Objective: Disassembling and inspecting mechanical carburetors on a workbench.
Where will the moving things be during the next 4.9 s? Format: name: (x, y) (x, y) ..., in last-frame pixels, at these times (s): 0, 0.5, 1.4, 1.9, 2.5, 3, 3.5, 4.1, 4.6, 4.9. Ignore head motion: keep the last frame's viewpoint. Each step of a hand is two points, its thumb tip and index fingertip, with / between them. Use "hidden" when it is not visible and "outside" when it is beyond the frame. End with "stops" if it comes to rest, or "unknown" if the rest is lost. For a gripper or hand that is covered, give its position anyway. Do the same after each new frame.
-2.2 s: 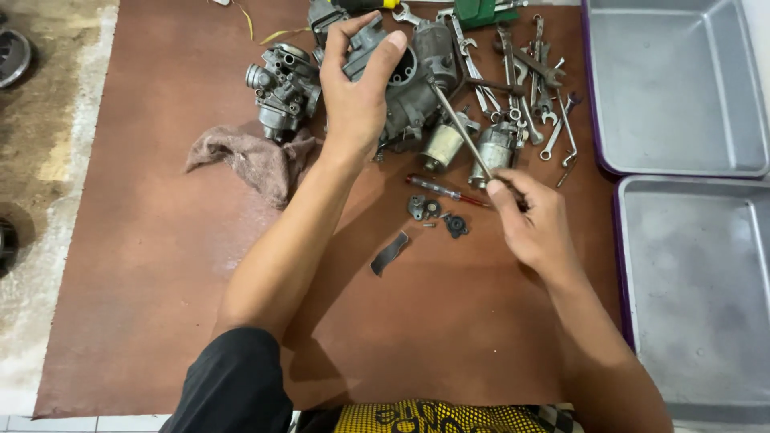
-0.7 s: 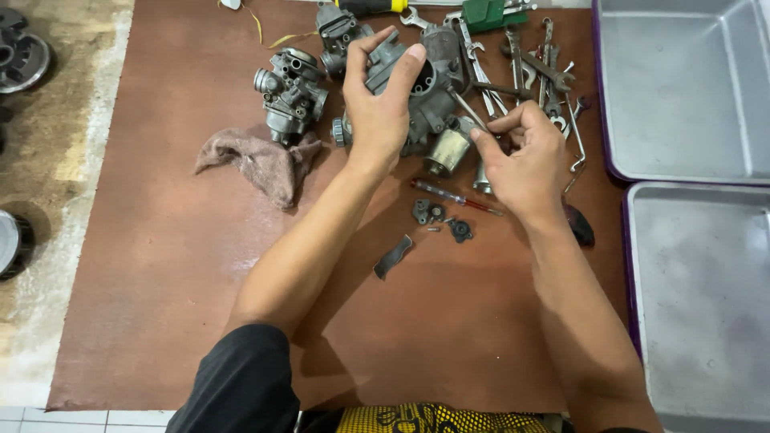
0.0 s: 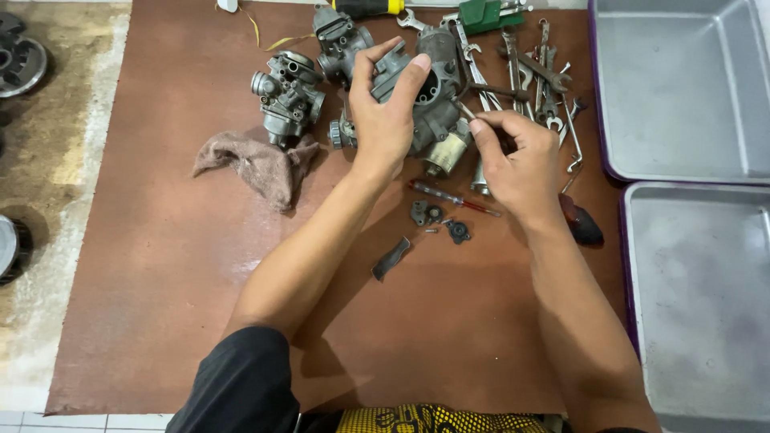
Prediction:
grey metal carburetor: (417, 91) (422, 97) (425, 98) (428, 99) (428, 98) (427, 101) stops
long screwdriver with red and black handle: (527, 168) (527, 176) (560, 185) (559, 183) (535, 176) (531, 194) stops
left hand: (421, 67)/(402, 45) (425, 71)/(406, 49) (427, 71)/(411, 51) (437, 78)/(420, 55) (435, 76)/(419, 55) (434, 76)/(419, 57) (439, 83)/(421, 59) (445, 88)/(425, 59) stops
right hand: (478, 127)/(476, 118) (469, 132)/(473, 122) (529, 134)/(530, 118) (519, 131)/(521, 124) (496, 117)/(489, 107) (471, 147)/(469, 125) (473, 125)/(472, 119) stops

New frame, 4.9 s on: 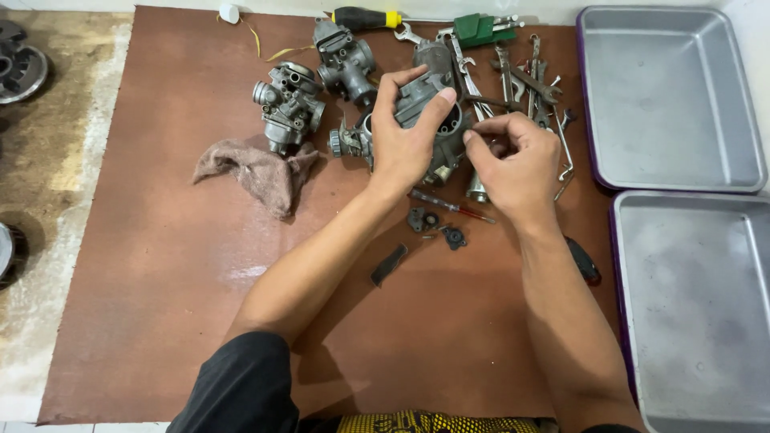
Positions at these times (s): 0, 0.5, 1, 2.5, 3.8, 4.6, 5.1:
grey metal carburetor: (433, 115) (432, 116) (433, 116) (427, 107) (418, 103) stops
long screwdriver with red and black handle: (529, 202) (528, 202) (529, 202) (531, 210) (530, 231) (502, 231) (482, 239)
left hand: (445, 100)/(426, 73) (446, 101)/(427, 73) (447, 99)/(427, 72) (431, 81)/(414, 60) (355, 63)/(403, 55) (351, 62)/(396, 51) (354, 58)/(398, 43)
right hand: (471, 139)/(474, 133) (474, 138)/(474, 132) (473, 140)/(475, 132) (459, 225)/(452, 222) (532, 248)/(519, 229) (507, 245)/(499, 231) (489, 249)/(466, 249)

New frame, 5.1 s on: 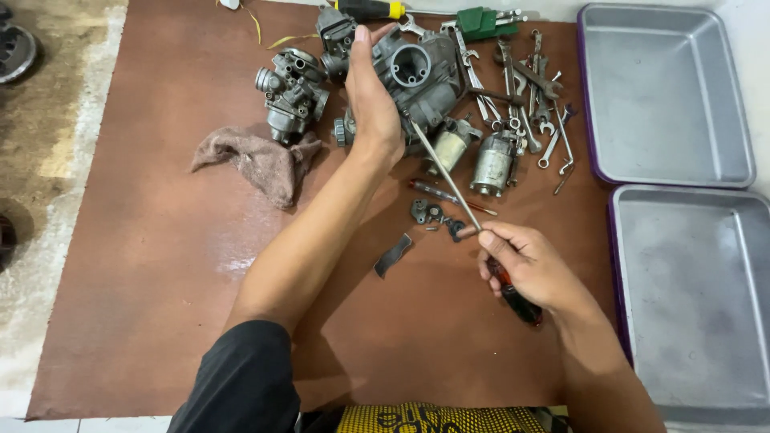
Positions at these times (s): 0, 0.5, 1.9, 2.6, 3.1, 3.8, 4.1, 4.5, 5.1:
long screwdriver with red and black handle: (478, 226) (475, 230) (491, 208) (505, 195) (508, 187) (512, 192) (515, 194) stops
left hand: (356, 40)/(399, 27) (372, 42)/(409, 29) (352, 40)/(392, 10) (350, 47)/(387, 14) (339, 48)/(377, 11) (347, 51)/(380, 18) (350, 53)/(386, 19) (356, 60)/(388, 28) (364, 63)/(395, 33)
right hand: (484, 236)/(462, 237) (481, 246)/(464, 237) (479, 205)/(475, 198) (472, 180)/(488, 151) (463, 156)/(460, 149) (459, 156)/(460, 145) (459, 156)/(468, 154) (456, 156)/(462, 154) (455, 157)/(466, 160)

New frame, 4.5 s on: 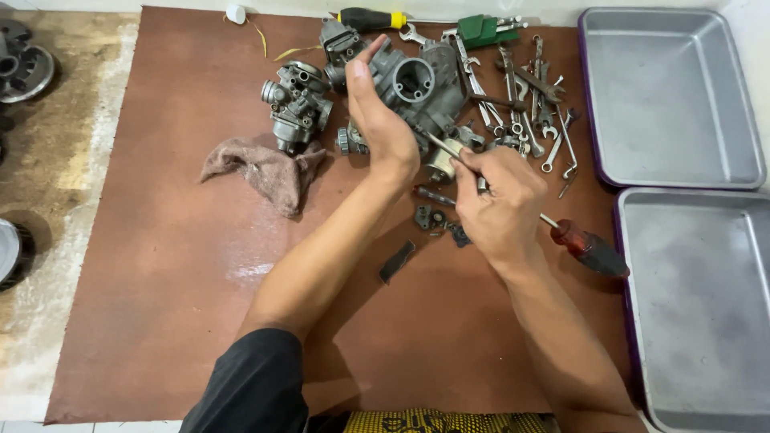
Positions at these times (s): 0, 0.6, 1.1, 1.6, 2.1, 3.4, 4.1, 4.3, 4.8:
grey metal carburetor: (417, 93) (421, 96) (426, 95) (433, 96) (435, 100) (427, 92) (443, 102) (446, 107) (471, 93)
long screwdriver with red and black handle: (523, 202) (517, 203) (509, 207) (504, 202) (511, 191) (524, 228) (532, 189) (530, 183) (538, 167)
left hand: (355, 71)/(387, 38) (363, 74)/(394, 43) (373, 75)/(401, 45) (380, 76)/(404, 52) (388, 84)/(407, 67) (374, 72)/(396, 55) (388, 75)/(428, 73) (393, 74)/(441, 77) (397, 59)/(452, 58)
right hand: (457, 162)/(463, 161) (456, 164)/(467, 166) (454, 163)/(455, 152) (456, 161)/(462, 153) (456, 149)/(466, 132) (451, 232)/(459, 230) (469, 160)/(495, 95) (459, 156)/(469, 101) (489, 130)/(511, 86)

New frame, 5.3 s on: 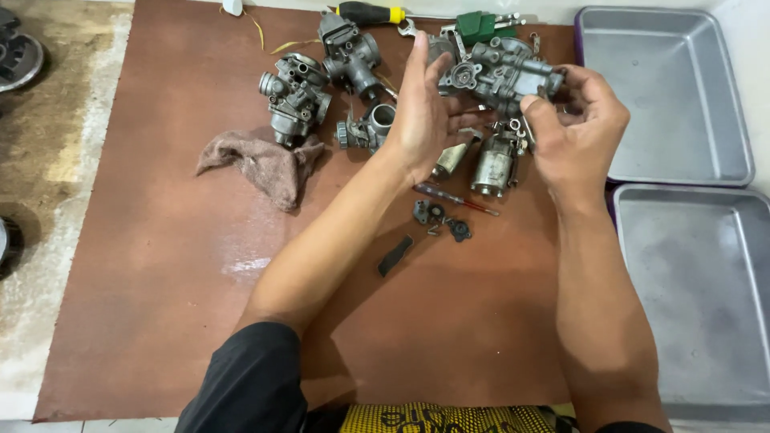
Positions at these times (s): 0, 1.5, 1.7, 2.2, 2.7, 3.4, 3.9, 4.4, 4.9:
grey metal carburetor: (505, 76) (464, 79) (467, 78) (453, 84) (454, 92) (454, 105) (451, 103) (449, 101) (450, 97)
long screwdriver with red and black handle: (565, 150) (608, 168) (571, 176) (539, 205) (506, 239) (480, 257) (479, 252) stops
left hand: (416, 45)/(453, 51) (428, 55)/(475, 69) (430, 52)/(471, 67) (433, 50)/(441, 50) (444, 64)/(446, 67) (447, 80)/(458, 74) (441, 76)/(451, 70) (442, 56)/(450, 72) (409, 38)/(454, 68)
right hand: (534, 102)/(548, 72) (598, 173)/(602, 168) (573, 188)/(575, 177) (535, 222)/(526, 220) (508, 242)/(487, 249) (491, 258)/(475, 278) (487, 252)/(467, 272) (481, 252)/(467, 271) (480, 252)/(465, 272)

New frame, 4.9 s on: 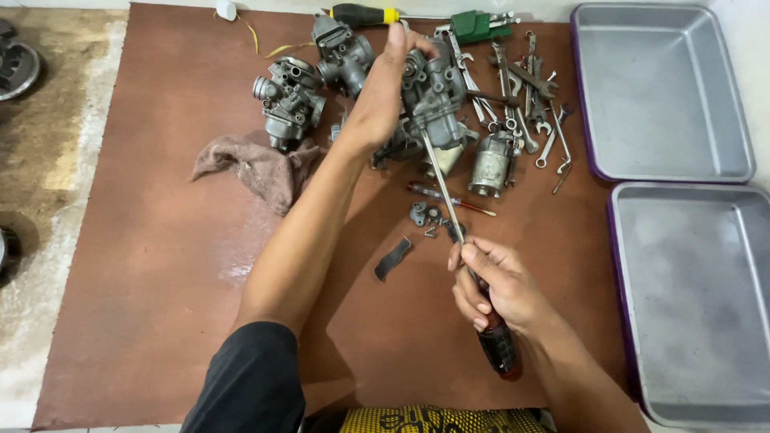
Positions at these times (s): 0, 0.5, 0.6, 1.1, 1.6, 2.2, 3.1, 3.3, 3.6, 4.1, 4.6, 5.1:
grey metal carburetor: (433, 96) (430, 100) (430, 100) (427, 99) (423, 88) (412, 77) (410, 76) (411, 76) (410, 76) (417, 81) (419, 85) (421, 91)
long screwdriver with red and black handle: (464, 250) (459, 254) (459, 255) (463, 249) (481, 228) (504, 182) (503, 178) (518, 172) (498, 175) (502, 179) (500, 176) (505, 180)
left hand: (388, 39)/(438, 67) (424, 41)/(442, 72) (425, 46)/(441, 75) (416, 60)/(420, 80) (400, 42)/(414, 59) (374, 36)/(389, 50) (368, 37)/(386, 58) (368, 36)/(386, 56) (366, 34)/(384, 58) (379, 38)/(398, 62) (380, 42)/(399, 63) (383, 46)/(405, 68)
right hand: (469, 250)/(454, 270) (463, 251)/(449, 272) (462, 250)/(449, 272) (459, 257)/(453, 267) (478, 234)/(481, 218) (495, 178)/(500, 171) (471, 152)/(482, 149) (463, 136)/(461, 124) (448, 137)/(450, 123) (445, 134)/(452, 125) (442, 129)/(448, 122) (448, 134)/(451, 128)

